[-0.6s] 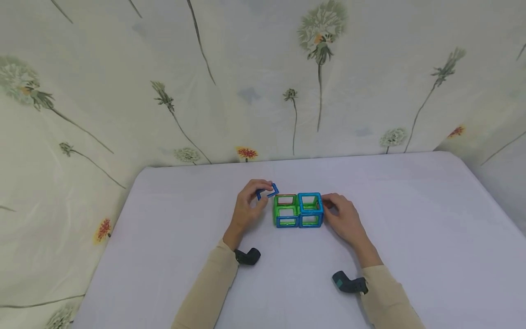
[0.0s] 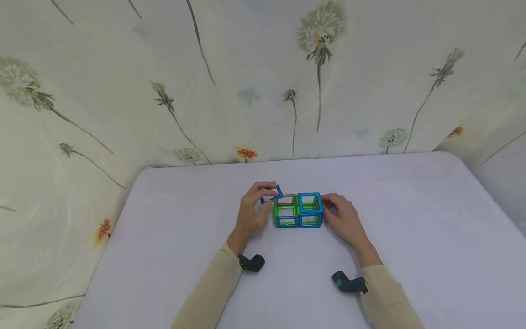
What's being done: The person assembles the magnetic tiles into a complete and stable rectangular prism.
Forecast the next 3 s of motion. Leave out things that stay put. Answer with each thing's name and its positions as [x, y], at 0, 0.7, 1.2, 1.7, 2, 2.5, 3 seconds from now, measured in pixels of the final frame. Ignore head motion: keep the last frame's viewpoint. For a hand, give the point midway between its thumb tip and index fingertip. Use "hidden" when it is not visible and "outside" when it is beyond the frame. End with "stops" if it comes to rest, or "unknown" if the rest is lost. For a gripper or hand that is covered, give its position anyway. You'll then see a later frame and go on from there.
dark blue square magnetic tile: [271, 194] [283, 201] [286, 203] [286, 204] [286, 206] [286, 206] hidden
left hand: [283, 196] [297, 204] stops

